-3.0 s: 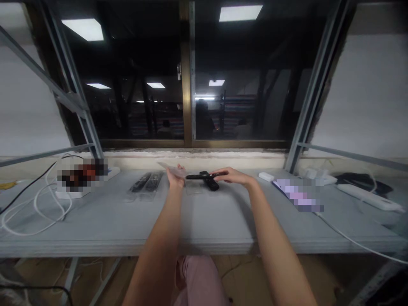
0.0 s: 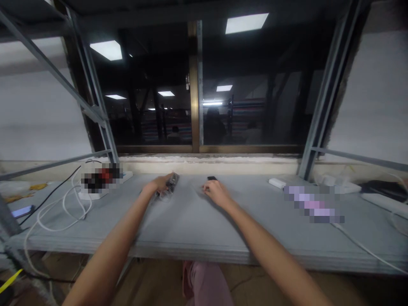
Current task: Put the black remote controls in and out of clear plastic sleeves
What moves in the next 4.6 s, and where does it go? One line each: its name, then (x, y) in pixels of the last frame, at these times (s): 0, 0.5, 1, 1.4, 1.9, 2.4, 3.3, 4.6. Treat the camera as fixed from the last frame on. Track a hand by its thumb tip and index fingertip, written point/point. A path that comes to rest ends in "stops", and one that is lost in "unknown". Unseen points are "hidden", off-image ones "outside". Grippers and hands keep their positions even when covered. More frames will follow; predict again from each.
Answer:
black remote control: (212, 179) (212, 181) (213, 182) (213, 183) (214, 178) (214, 173) (198, 182) (212, 175)
clear plastic sleeve: (203, 189) (208, 166) (201, 173) (189, 177) (189, 177) (185, 177) (184, 174) (212, 176)
left hand: (169, 175)/(171, 173) (204, 163)/(218, 169) (198, 166)/(208, 167) (183, 171)/(192, 171) (182, 173)/(192, 171) (176, 173)/(186, 169) (180, 169)/(191, 166) (212, 172)/(216, 177)
right hand: (207, 192)/(203, 193) (215, 174)/(212, 174) (209, 183)/(203, 178) (219, 190)/(220, 184) (216, 176)/(212, 182) (218, 178)/(215, 172) (199, 194)/(199, 176) (217, 179)/(214, 178)

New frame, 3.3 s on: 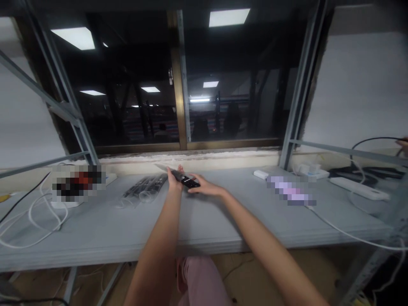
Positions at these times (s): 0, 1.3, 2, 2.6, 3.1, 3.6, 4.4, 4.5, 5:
black remote control: (185, 179) (200, 172) (201, 176) (194, 181) (166, 183) (165, 184) (165, 184) (165, 184) (172, 179)
clear plastic sleeve: (172, 173) (200, 173) (201, 177) (194, 182) (164, 186) (163, 187) (163, 187) (163, 187) (171, 181)
left hand: (167, 168)/(178, 164) (200, 169)/(204, 174) (199, 171)/(202, 178) (195, 176)/(190, 181) (163, 191)/(161, 187) (188, 178)/(187, 179) (191, 183)/(189, 185) (189, 182)/(187, 183) (173, 181)/(171, 179)
right hand: (187, 192)/(187, 174) (205, 175)/(202, 174) (205, 176)/(203, 174) (197, 182)/(196, 177) (193, 190)/(189, 183) (199, 186)/(199, 188) stops

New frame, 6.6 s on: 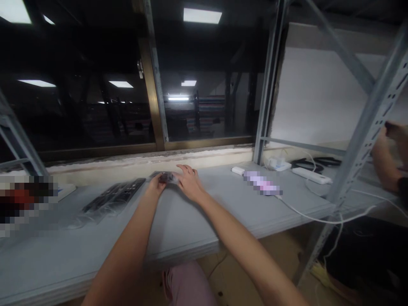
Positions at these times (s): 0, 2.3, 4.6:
black remote control: (127, 192) (127, 192) (142, 169)
black remote control: (166, 178) (191, 165) (177, 186)
clear plastic sleeve: (125, 195) (125, 195) (141, 171)
clear plastic sleeve: (165, 178) (159, 193) (166, 194)
left hand: (163, 175)/(163, 172) (155, 176)/(162, 177) (148, 168)/(146, 175)
right hand: (178, 181)/(172, 175) (199, 158)/(201, 160) (181, 180)/(179, 171)

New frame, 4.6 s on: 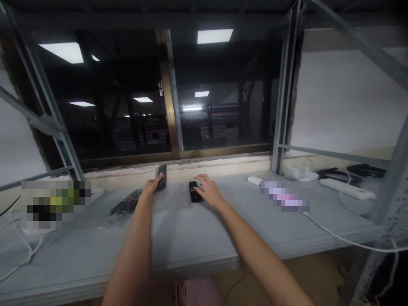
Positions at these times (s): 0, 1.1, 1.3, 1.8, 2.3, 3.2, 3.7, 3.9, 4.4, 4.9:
black remote control: (161, 177) (183, 184) (185, 181) (185, 175) (185, 178) (187, 178) (180, 185) (175, 187) (211, 169) (205, 189)
clear plastic sleeve: (161, 179) (183, 185) (185, 182) (185, 176) (185, 178) (186, 178) (180, 185) (178, 187) (173, 190) (182, 194)
right hand: (196, 188)/(194, 180) (189, 192)/(185, 188) (191, 192)/(189, 190) (189, 190)/(184, 186) (194, 189)/(188, 186) (198, 182)/(193, 179) (189, 188)/(184, 187) (185, 192)/(179, 189) (222, 164)/(221, 165) (210, 190)/(207, 178)

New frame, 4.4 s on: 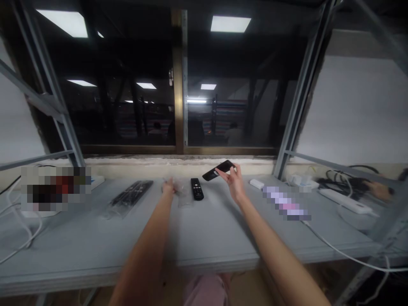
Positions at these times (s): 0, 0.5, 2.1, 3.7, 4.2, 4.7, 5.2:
black remote control: (218, 170) (208, 188) (204, 188) (209, 190) stops
black remote control: (138, 192) (138, 192) (138, 192) (144, 193) (188, 177) (191, 177) (196, 177)
clear plastic sleeve: (174, 185) (184, 191) (185, 204) (190, 200) stops
clear plastic sleeve: (136, 196) (136, 196) (136, 196) (142, 196) (188, 181) (191, 180) (196, 178)
left hand: (173, 179)/(172, 179) (187, 180)/(180, 168) (197, 217)/(190, 195) (148, 192)/(144, 188) (186, 169)/(189, 171) (189, 170)/(194, 174) (187, 176)/(191, 176)
right hand: (230, 166)/(228, 166) (212, 189)/(209, 177) (199, 199)/(195, 191) (205, 191)/(201, 179) (203, 192)/(198, 188) (202, 191)/(198, 189) (204, 188)/(199, 182)

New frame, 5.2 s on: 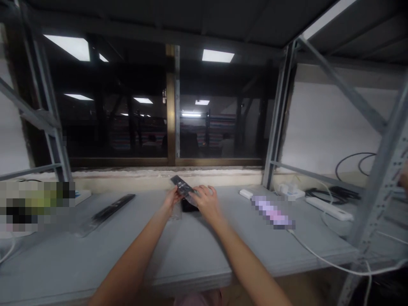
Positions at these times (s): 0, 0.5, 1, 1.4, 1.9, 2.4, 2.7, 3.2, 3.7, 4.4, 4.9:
black remote control: (184, 188) (188, 186) (185, 186) (186, 190) (186, 187) (179, 190) (206, 190) (213, 179) (208, 196) (205, 197) (204, 197)
clear plastic sleeve: (184, 189) (188, 186) (185, 186) (186, 190) (185, 187) (172, 188) (152, 192) (159, 191) (169, 200) (171, 204) (173, 210)
left hand: (177, 187)/(181, 188) (181, 186)/(185, 189) (180, 185)/(184, 189) (179, 188)/(182, 192) (178, 186)/(182, 189) (161, 186)/(162, 186) (146, 191)/(148, 188) (163, 187)/(163, 185) (169, 195)/(168, 186) (172, 200)/(172, 195) (185, 212)/(179, 201)
right hand: (193, 199)/(187, 194) (194, 199)/(189, 194) (195, 198)/(190, 192) (193, 198)/(189, 193) (196, 198)/(192, 192) (192, 200)/(189, 194) (213, 184)/(210, 183) (228, 180)/(227, 183) (207, 196)/(207, 194) (206, 204)/(204, 202) (202, 201)/(204, 197)

